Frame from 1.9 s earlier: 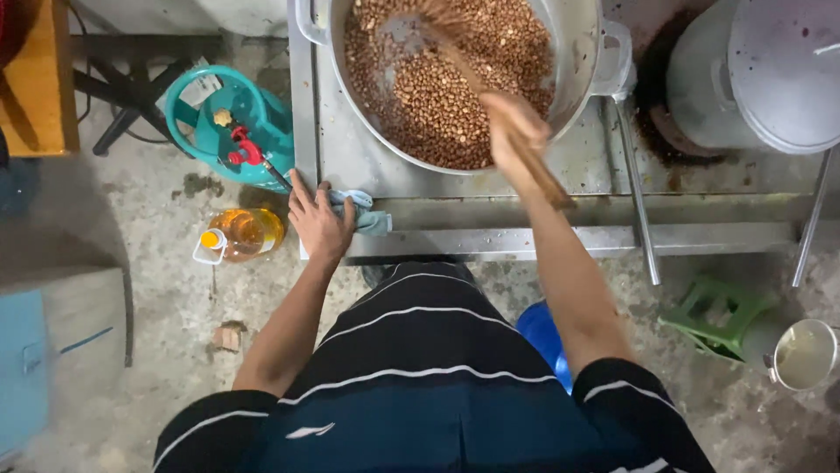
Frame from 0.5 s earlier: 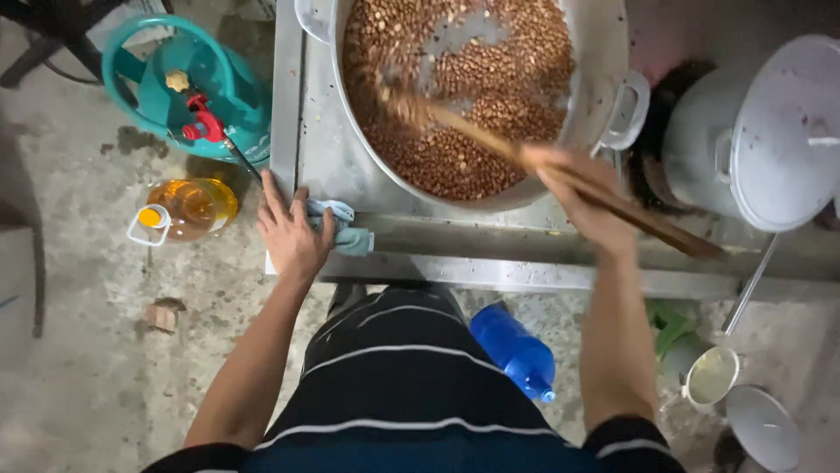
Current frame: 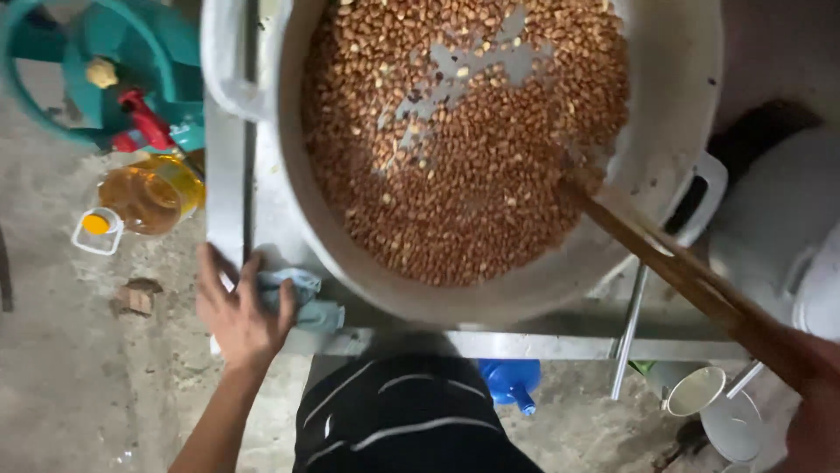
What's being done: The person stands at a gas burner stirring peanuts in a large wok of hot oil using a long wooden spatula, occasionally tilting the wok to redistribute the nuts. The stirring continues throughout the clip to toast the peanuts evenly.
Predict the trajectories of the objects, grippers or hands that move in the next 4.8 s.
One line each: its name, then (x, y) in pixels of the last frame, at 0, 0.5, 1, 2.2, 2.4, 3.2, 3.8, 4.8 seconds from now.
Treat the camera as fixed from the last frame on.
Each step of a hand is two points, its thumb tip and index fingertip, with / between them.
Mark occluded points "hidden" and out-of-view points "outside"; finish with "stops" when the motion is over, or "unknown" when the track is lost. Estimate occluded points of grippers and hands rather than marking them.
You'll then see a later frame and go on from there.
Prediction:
pair of long wooden stirring sticks: (696, 282) hidden hidden (402, 267) (605, 265) (667, 456) (755, 441) outside
left hand: (287, 284)/(255, 256) (288, 305)/(257, 273) (290, 308)/(257, 282) (279, 293)/(241, 266) (276, 298)/(237, 272) (267, 311)/(204, 291) (413, 83)/(415, 69) (455, 104)/(481, 82)

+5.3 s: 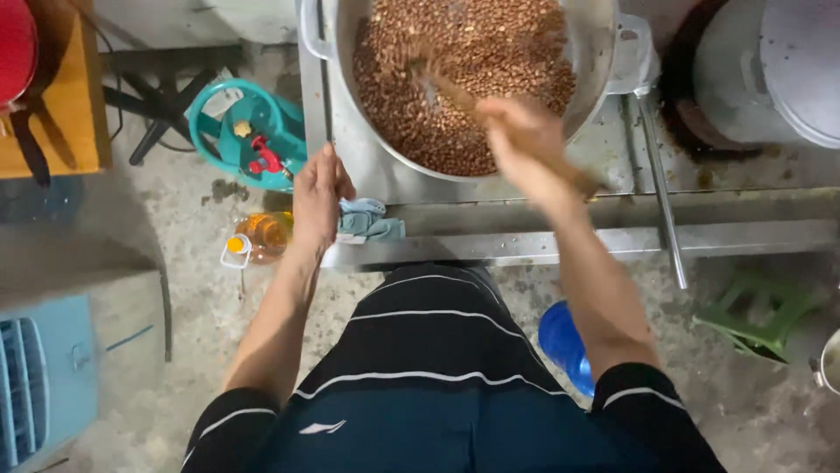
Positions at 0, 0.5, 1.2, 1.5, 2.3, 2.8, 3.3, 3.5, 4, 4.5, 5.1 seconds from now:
pair of long wooden stirring sticks: (505, 129) (517, 185) (532, 101) (509, 184) (588, 139) (562, 183) (649, 31) (610, 63) (624, 124) (554, 159) (521, 217)
left hand: (330, 151)/(340, 181) (379, 256)/(391, 245) (369, 404)/(396, 406) (334, 390)/(378, 400) (351, 205)/(323, 185) (353, 207)/(327, 191) stops
right hand: (493, 129)/(485, 119) (485, 177)/(473, 168) (509, 79)/(504, 70) (478, 172)/(466, 160) (581, 129)/(585, 112) (542, 178)/(532, 163) (612, 46)/(605, 36) (572, 77)/(568, 70) (590, 140)/(574, 127) (532, 161)/(509, 151) (505, 205)/(494, 196)

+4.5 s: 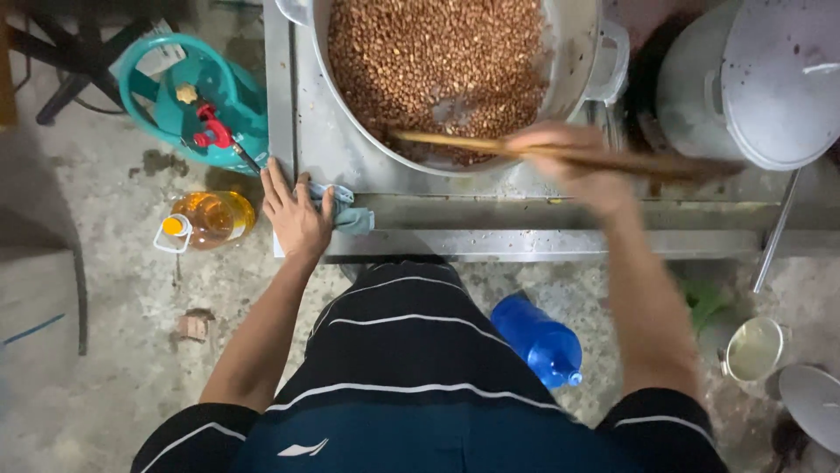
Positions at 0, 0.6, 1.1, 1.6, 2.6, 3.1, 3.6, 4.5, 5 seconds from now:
pair of long wooden stirring sticks: (564, 155) (529, 212) (662, 127) (661, 92) (682, 111) (586, 153) (470, 82) (579, 100) (600, 133)
right hand: (541, 156)/(519, 144) (511, 199)/(502, 189) (631, 108)/(632, 102) (610, 93)/(613, 84) (648, 96)/(649, 91) (541, 144)/(539, 132) (461, 74)/(459, 62) (522, 102)/(508, 92) (585, 127)/(586, 111)

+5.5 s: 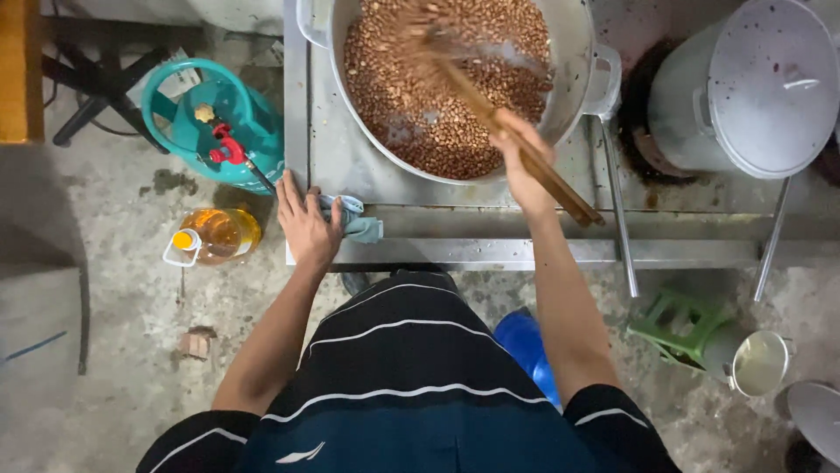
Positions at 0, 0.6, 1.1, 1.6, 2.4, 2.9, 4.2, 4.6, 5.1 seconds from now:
pair of long wooden stirring sticks: (512, 138) (559, 121) (508, 186) (637, 142) (564, 126) (566, 85) (544, 122) (487, 166) (565, 182)
right hand: (508, 134)/(505, 119) (546, 108)/(544, 101) (500, 173)/(500, 155) (617, 132)/(613, 123) (558, 120)/(562, 104) (556, 81)/(554, 64) (542, 116)/(541, 100) (479, 155)/(472, 146) (554, 162)/(557, 149)

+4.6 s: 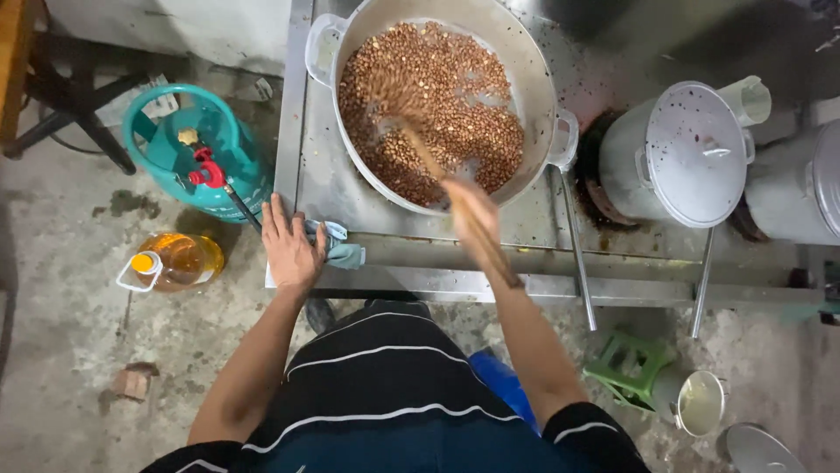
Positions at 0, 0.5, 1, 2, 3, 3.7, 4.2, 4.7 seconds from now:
pair of long wooden stirring sticks: (462, 208) (531, 223) (532, 210) (548, 161) (585, 166) (540, 121) (487, 227) (566, 177)
right hand: (455, 198)/(450, 190) (522, 206)/(523, 195) (519, 204)/(517, 193) (552, 142)/(538, 146) (573, 159)/(570, 150) (545, 119)/(547, 117) (464, 221)/(450, 209) (554, 163)/(558, 150)

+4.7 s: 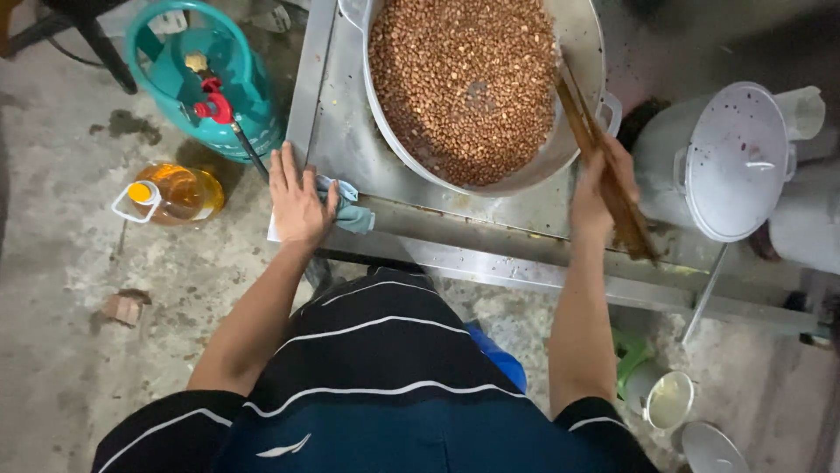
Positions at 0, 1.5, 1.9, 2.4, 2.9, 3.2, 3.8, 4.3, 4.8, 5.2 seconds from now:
pair of long wooden stirring sticks: (604, 164) (551, 197) (680, 169) (591, 174) (598, 148) (614, 95) (591, 201) (577, 173) (544, 113) (581, 192)
right hand: (595, 146)/(603, 133) (535, 188)/(536, 176) (645, 156)/(648, 149) (542, 171)/(535, 163) (582, 126)/(584, 112) (606, 81)/(606, 69) (557, 200)/(537, 175) (570, 161)/(570, 149) (533, 91)/(527, 72) (572, 189)/(562, 172)

